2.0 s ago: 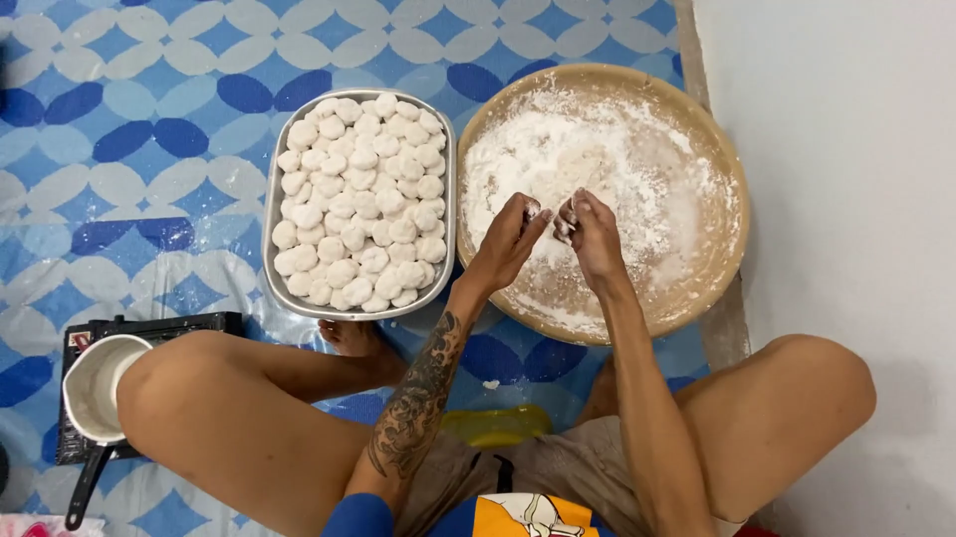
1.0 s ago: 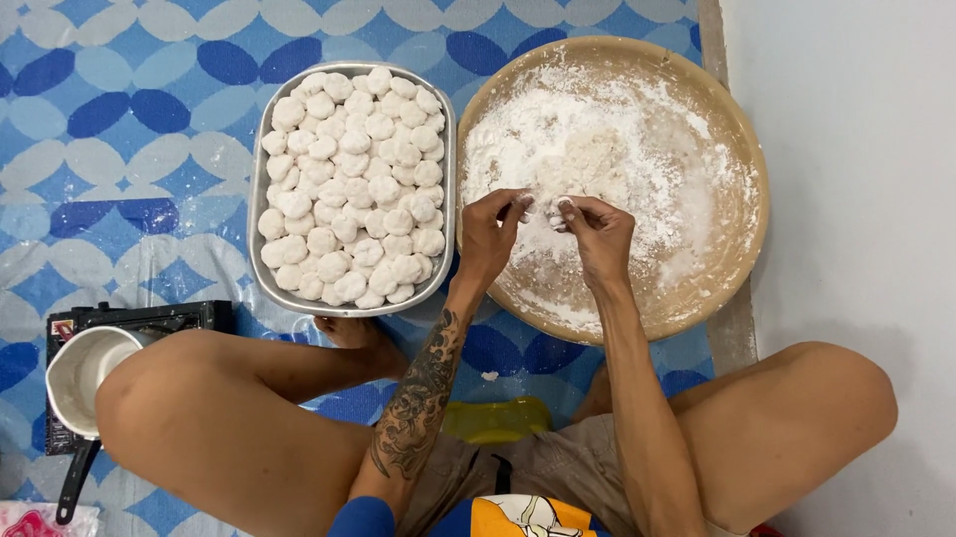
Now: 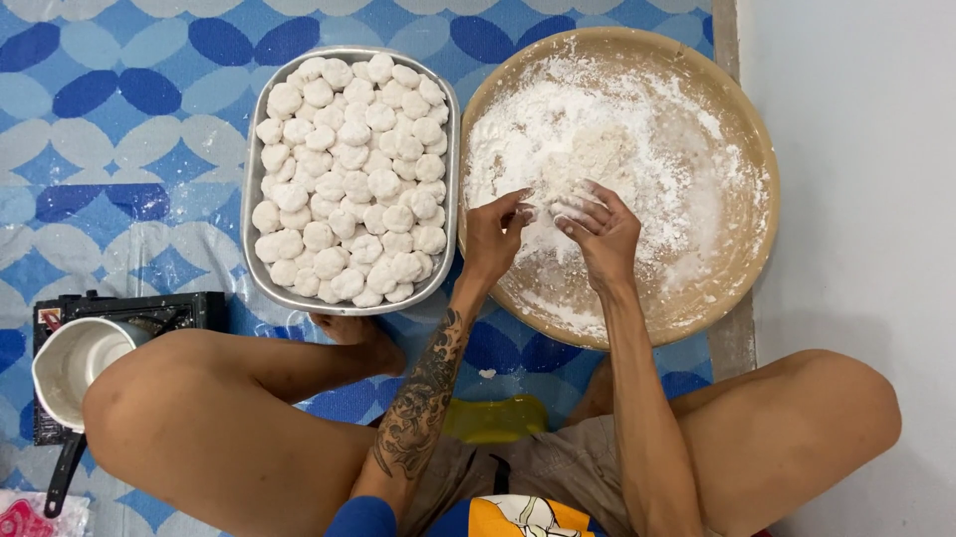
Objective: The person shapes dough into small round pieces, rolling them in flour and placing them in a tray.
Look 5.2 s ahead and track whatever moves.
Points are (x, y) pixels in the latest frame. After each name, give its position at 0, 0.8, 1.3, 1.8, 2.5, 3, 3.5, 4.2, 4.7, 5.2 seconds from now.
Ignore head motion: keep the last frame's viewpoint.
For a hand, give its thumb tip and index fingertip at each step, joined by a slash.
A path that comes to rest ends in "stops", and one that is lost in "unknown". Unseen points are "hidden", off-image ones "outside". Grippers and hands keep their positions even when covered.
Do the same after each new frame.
left hand: (530, 210)/(532, 192) (535, 217)/(535, 199) (557, 233)/(547, 212) (543, 234)/(552, 234) (544, 232)/(539, 228) (544, 235)/(537, 233) (545, 232)/(533, 233) (530, 221)/(535, 189) (534, 220)/(533, 192) (543, 223)/(540, 200)
right hand: (555, 221)/(582, 183) (560, 224)/(582, 192) (585, 225)/(599, 180) (584, 239)/(592, 184) (566, 226)/(569, 214) (564, 231)/(567, 224) (570, 234)/(566, 228) (575, 227)/(578, 211) (580, 226)/(568, 210) (557, 235)/(557, 214)

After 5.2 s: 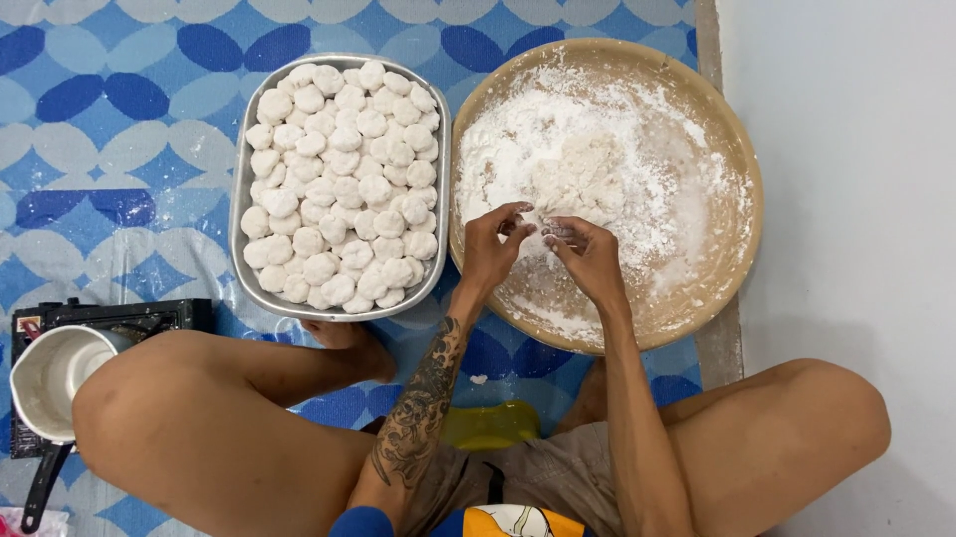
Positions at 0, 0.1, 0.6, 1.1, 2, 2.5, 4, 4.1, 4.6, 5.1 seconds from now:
left hand: (533, 228)/(530, 206) (536, 231)/(536, 210) (531, 226)/(533, 203) (529, 234)/(520, 234) (540, 245)/(532, 242) (542, 239)/(535, 232) (554, 240)/(557, 233) (553, 236)/(554, 231) (546, 230)/(548, 223) (530, 212)/(537, 209)
right hand: (547, 241)/(547, 219) (546, 240)/(547, 221) (545, 233)/(540, 216) (542, 250)/(553, 238) (569, 240)/(561, 234) (562, 242)/(572, 229) (581, 242)/(590, 197) (583, 240)/(594, 194) (574, 242)/(591, 193) (575, 230)/(578, 204)

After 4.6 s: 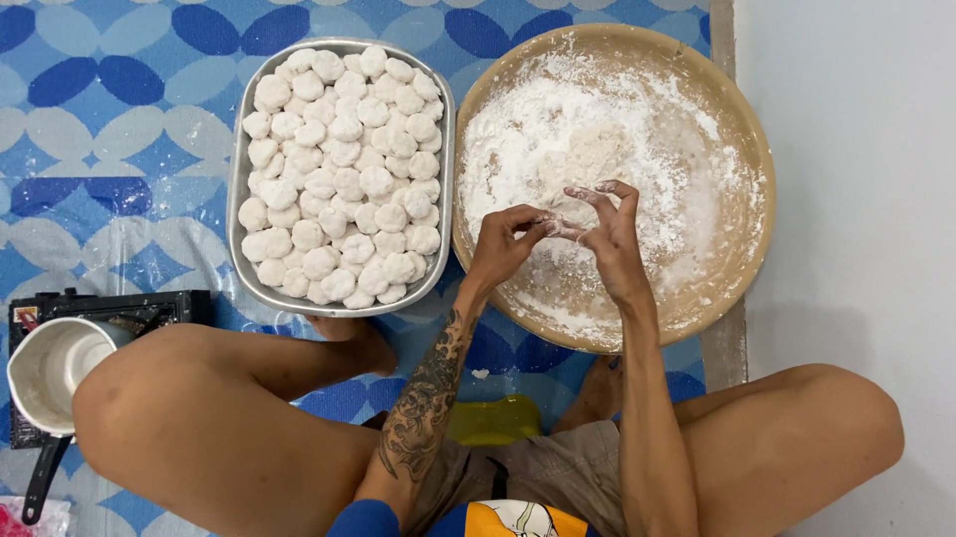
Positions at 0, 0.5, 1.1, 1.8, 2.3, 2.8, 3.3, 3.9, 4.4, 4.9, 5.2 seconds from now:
left hand: (553, 225)/(556, 219) (537, 207)/(544, 203) (563, 179)/(565, 152) (556, 176)/(552, 156) (550, 176)/(562, 153) (544, 184)/(538, 164) (526, 172)/(523, 148) (528, 186)/(534, 168) (527, 189)/(524, 174) (531, 186)/(530, 170) (526, 183)/(520, 177)
right hand: (582, 239)/(601, 188) (583, 226)/(587, 199) (586, 189)/(580, 168) (587, 189)/(580, 176) (579, 183)/(576, 175) (576, 192)/(578, 178) stops

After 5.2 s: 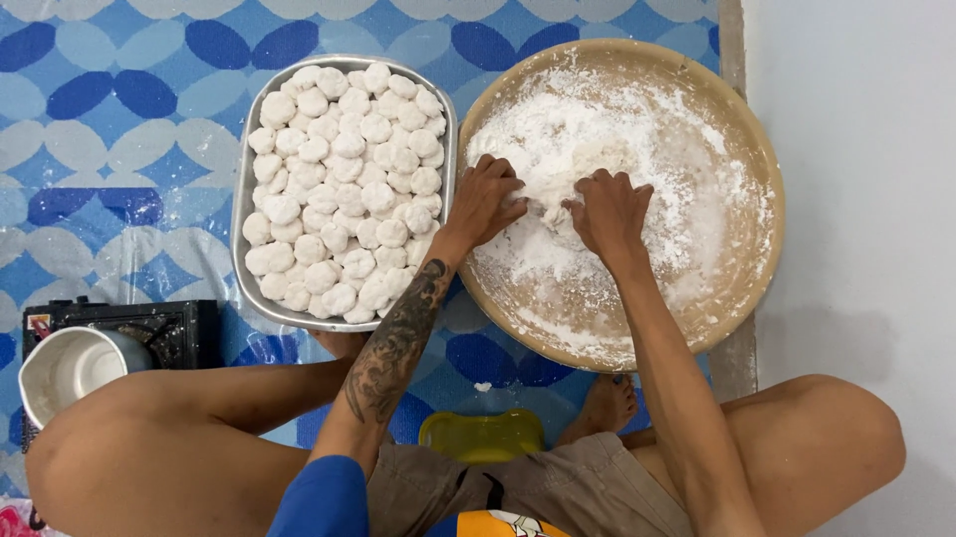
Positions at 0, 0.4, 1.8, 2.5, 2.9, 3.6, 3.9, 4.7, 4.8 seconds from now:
small white dough piece: (512, 194) (491, 176) (506, 188) (531, 187) (511, 202) (504, 184) (486, 187) (501, 177) (495, 176)
left hand: (525, 196)/(520, 190) (505, 177)/(496, 173) (520, 187)/(507, 172) (482, 189)/(477, 165) (461, 184)/(458, 164) (454, 180)/(455, 163) (450, 179)/(451, 163) stops
right hand: (575, 205)/(578, 192) (575, 204)/(577, 191) (500, 208)/(516, 172) (529, 200)/(540, 169) (510, 219)/(506, 191) (498, 196)/(500, 175) (491, 197)/(489, 181) (498, 188)/(501, 170) (495, 177)/(496, 169)

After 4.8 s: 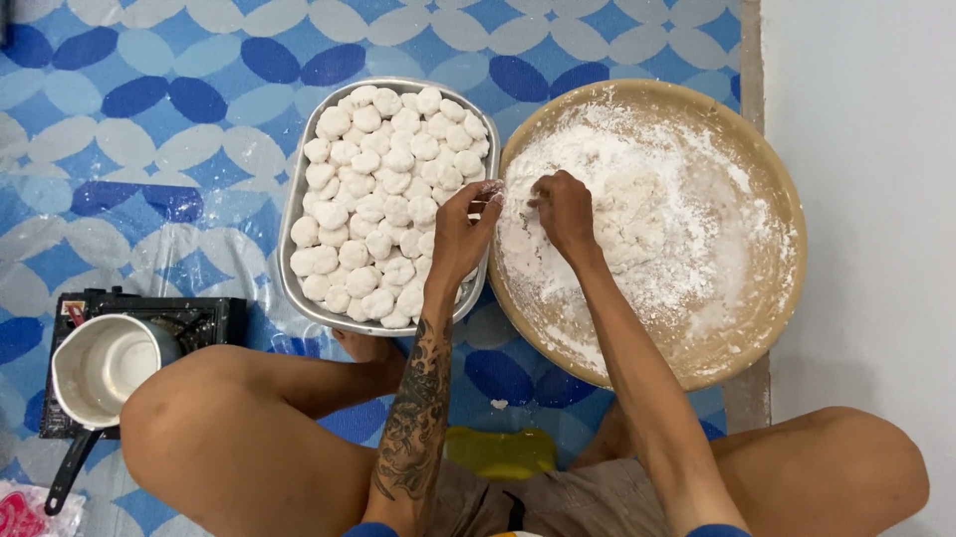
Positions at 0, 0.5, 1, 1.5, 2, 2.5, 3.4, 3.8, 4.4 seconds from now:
small white dough piece: (533, 200) (539, 208) (524, 209) (527, 205) (550, 202) (550, 193) (559, 197) (556, 199) (548, 206)
left hand: (499, 197)/(501, 183) (498, 194)/(500, 177) (489, 191)/(492, 175) (494, 196)/(496, 179) (492, 199)/(491, 180) (503, 203)/(501, 184) (510, 209)/(508, 193) stops
right hand: (533, 201)/(535, 193) (527, 222)/(539, 214) (535, 219)/(532, 208) (531, 213)/(531, 199) (547, 206)/(549, 197) (543, 211)/(555, 184) (560, 217)/(556, 199) (553, 207)/(559, 188) (547, 218)/(548, 208)

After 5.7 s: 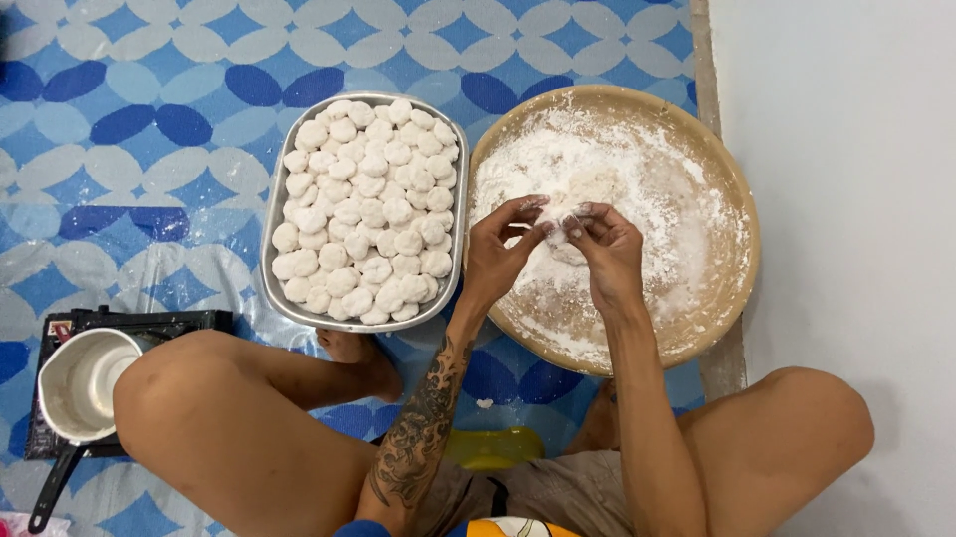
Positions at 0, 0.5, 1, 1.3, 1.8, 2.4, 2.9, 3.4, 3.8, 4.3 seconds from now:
small white dough piece: (557, 218) (559, 212) (554, 221) (560, 215) (557, 211) (558, 213) (556, 203) (560, 202) (558, 204) (565, 198)
left hand: (553, 226)/(544, 194) (545, 219)/(528, 178) (536, 217)/(536, 194) (549, 229)/(548, 195) (544, 213)/(545, 199) (548, 215)/(546, 206) (544, 212)/(537, 201) (556, 219)/(548, 192) (553, 220)/(550, 192) (547, 210)/(545, 192)
right hand: (563, 220)/(575, 208) (551, 228)/(568, 201) (552, 241)/(571, 205) (569, 228)/(580, 205) (555, 226)/(570, 199) (567, 214)/(578, 201) (568, 213)/(574, 192) (564, 211)/(576, 190) (561, 213)/(575, 194) (563, 213)/(585, 185)

